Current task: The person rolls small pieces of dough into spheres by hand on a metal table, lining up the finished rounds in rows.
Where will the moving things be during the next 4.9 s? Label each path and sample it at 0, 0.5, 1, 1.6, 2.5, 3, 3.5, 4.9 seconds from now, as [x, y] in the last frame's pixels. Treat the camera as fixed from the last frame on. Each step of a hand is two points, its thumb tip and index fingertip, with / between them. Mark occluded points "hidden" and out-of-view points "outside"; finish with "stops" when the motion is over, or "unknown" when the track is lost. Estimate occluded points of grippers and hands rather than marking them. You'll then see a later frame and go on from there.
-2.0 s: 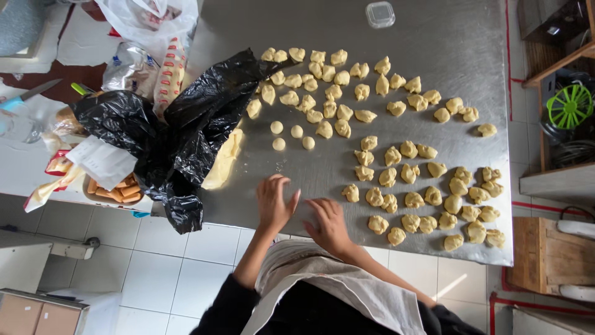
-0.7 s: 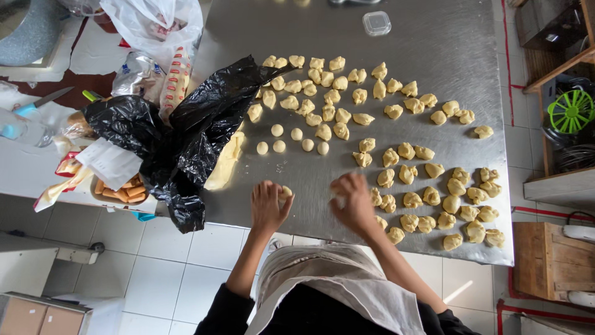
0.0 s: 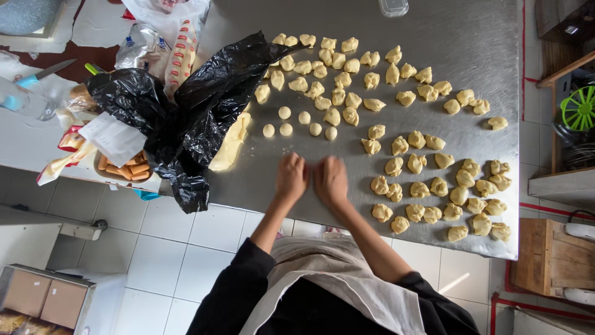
left hand: [305, 168]/[301, 167] [307, 194]/[301, 196] [290, 195]/[285, 199] [298, 159]/[289, 167] [292, 176]/[286, 181] [300, 166]/[294, 173] [303, 160]/[298, 171] [273, 131]/[266, 114]
right hand: [318, 171]/[322, 170] [316, 196]/[318, 193] [336, 201]/[337, 200] [336, 171]/[337, 168] [343, 186]/[343, 178] [340, 178]/[344, 173] [324, 175]/[327, 166] [298, 148]/[303, 125]

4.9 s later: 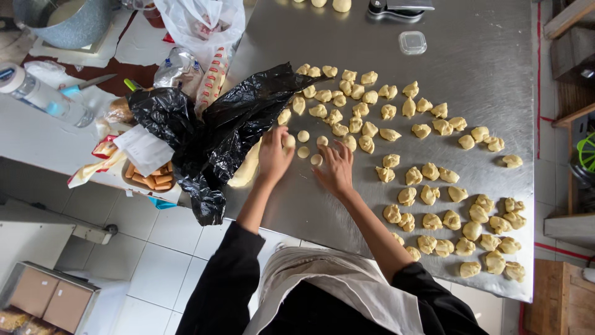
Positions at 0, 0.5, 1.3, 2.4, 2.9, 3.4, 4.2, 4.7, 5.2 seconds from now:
small dough piece: [391, 161] [392, 162] hidden hidden hidden hidden hidden hidden [455, 175]
left hand: [291, 149]/[285, 132] [362, 162]/[363, 153] [308, 224]/[306, 222] [317, 208]/[311, 211] [299, 196]/[294, 192] [303, 187]/[302, 184] [302, 190]/[301, 187] [302, 190]/[297, 183] [380, 178]/[378, 160]
right hand: [314, 167]/[321, 145] [378, 181]/[384, 174] [338, 235]/[337, 232] [330, 218]/[330, 213] [352, 207]/[353, 205] [342, 196]/[344, 189] [349, 196]/[351, 189] [330, 210]/[333, 197] [445, 174]/[454, 167]

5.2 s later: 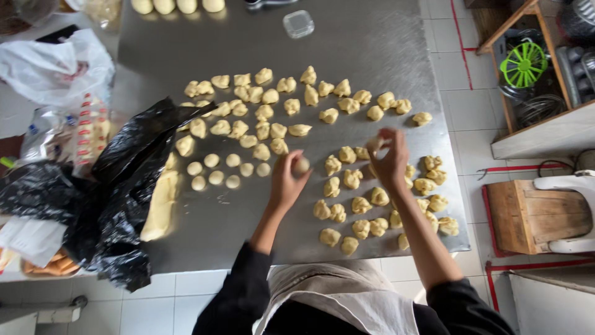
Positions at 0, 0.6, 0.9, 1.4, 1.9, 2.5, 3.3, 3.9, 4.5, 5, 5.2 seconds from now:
small dough piece: [301, 166] [322, 136] [322, 136] [322, 136] hidden hidden hidden hidden [277, 199] [316, 175] [365, 124]
small dough piece: [376, 144] [385, 128] stops
small dough piece: [333, 165] [324, 166] [247, 223] hidden hidden hidden hidden hidden hidden hidden hidden
small dough piece: [362, 153] [366, 145] [346, 162] [304, 197] [237, 253] stops
left hand: [308, 170]/[299, 153] [320, 167]/[320, 161] [257, 218]/[245, 219] [244, 217]/[238, 217] [232, 211]/[226, 217] [236, 224]/[232, 231] stops
right hand: [369, 143]/[375, 135] [363, 151]/[360, 141] [282, 212]/[284, 200] [286, 202]/[287, 197] [317, 126]/[322, 120] [282, 192]/[283, 182] [292, 170]/[294, 158] [289, 189]/[293, 180] [281, 202]/[279, 177] [322, 175]/[323, 154] [361, 132]/[374, 120]

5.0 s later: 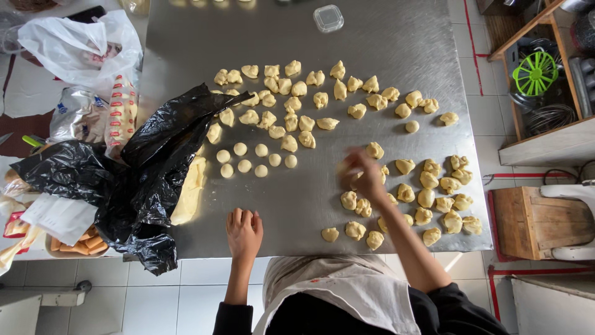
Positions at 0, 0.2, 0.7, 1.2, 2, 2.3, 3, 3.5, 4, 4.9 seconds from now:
small dough piece: [346, 168] [396, 122] [400, 124] stops
left hand: [256, 212]/[252, 221] [257, 212]/[252, 222] [260, 211]/[254, 219] [272, 223]/[266, 227] [285, 212]/[281, 216] [266, 201]/[262, 208] [284, 220]/[280, 226] [281, 219]/[277, 224] [269, 215]/[264, 224] [266, 206]/[261, 215]
right hand: [344, 170]/[348, 150] [386, 130]/[400, 119] [322, 233]/[318, 226] [298, 235]/[297, 227] [297, 215]/[295, 206] [304, 197]/[303, 190] [305, 222]/[305, 213] [316, 223]/[314, 220] [312, 222]/[310, 212] [313, 209]/[311, 198]

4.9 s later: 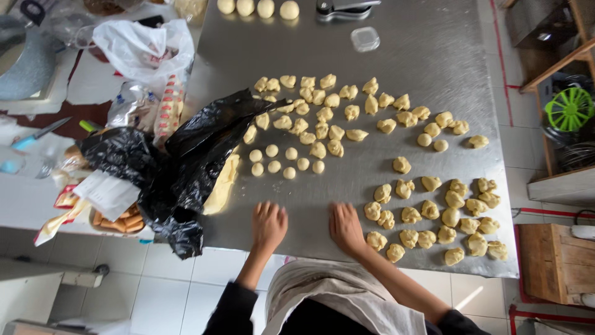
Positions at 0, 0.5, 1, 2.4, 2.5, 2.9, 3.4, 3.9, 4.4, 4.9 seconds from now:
small dough piece: [402, 165] [402, 165] [402, 165] [402, 165] [397, 162] [373, 180] hidden hidden hidden hidden
small dough piece: [382, 194] [382, 194] [382, 194] [382, 194] [378, 189] [327, 188] hidden hidden hidden hidden
left hand: [286, 208]/[280, 217] [287, 202]/[284, 208] [301, 209]/[297, 213] [375, 171]/[373, 155] [373, 196]/[370, 180] [321, 199]/[317, 192] [303, 229]/[300, 226] [298, 227]/[294, 227] [292, 218]/[287, 226] [298, 215]/[293, 222]
right hand: [330, 216]/[329, 205] [319, 204]/[321, 195] [315, 221]/[315, 214] [389, 163]/[395, 155] [382, 173]/[388, 163] [359, 190]/[356, 178] [317, 227]/[318, 221] [323, 230]/[323, 225] [325, 224]/[326, 219] [323, 216]/[324, 208]

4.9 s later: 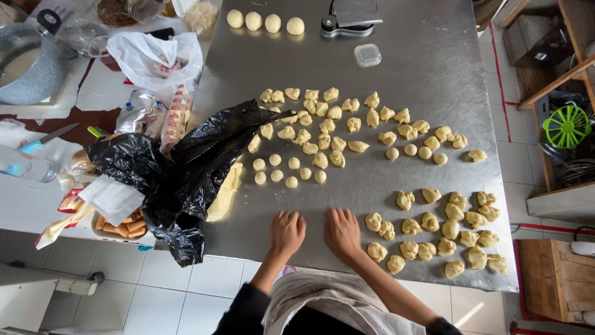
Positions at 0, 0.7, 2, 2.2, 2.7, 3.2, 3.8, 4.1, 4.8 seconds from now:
small dough piece: hidden hidden hidden hidden hidden hidden hidden [338, 233] [371, 154]
small dough piece: hidden hidden hidden hidden hidden hidden hidden [288, 224] [357, 162]
left hand: [302, 221]/[297, 227] [308, 229]/[302, 240] [298, 218]/[292, 227] [303, 202]/[299, 211] [307, 219]/[302, 218] [295, 228]/[288, 215] [291, 210]/[289, 202] [293, 231]/[276, 211] [357, 216]/[359, 198]
right hand: [328, 223]/[328, 214] [327, 242]/[326, 234] [328, 239]/[327, 227] [317, 219]/[319, 211] [315, 239]/[314, 228] [328, 240]/[327, 231] [318, 219]/[317, 209] [330, 242]/[333, 222] [385, 193]/[390, 178]

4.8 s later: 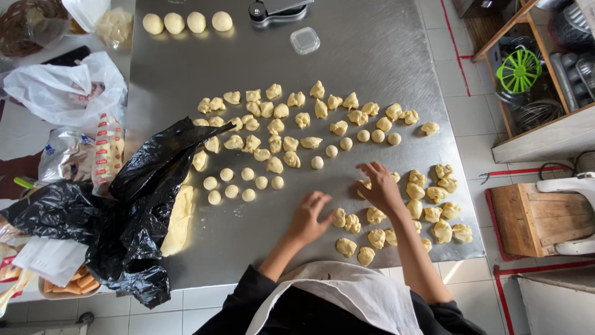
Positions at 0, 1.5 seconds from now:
left hand: [330, 212]/[329, 194] [273, 229]/[269, 232]
right hand: [355, 182]/[358, 166] [308, 222]/[308, 217]

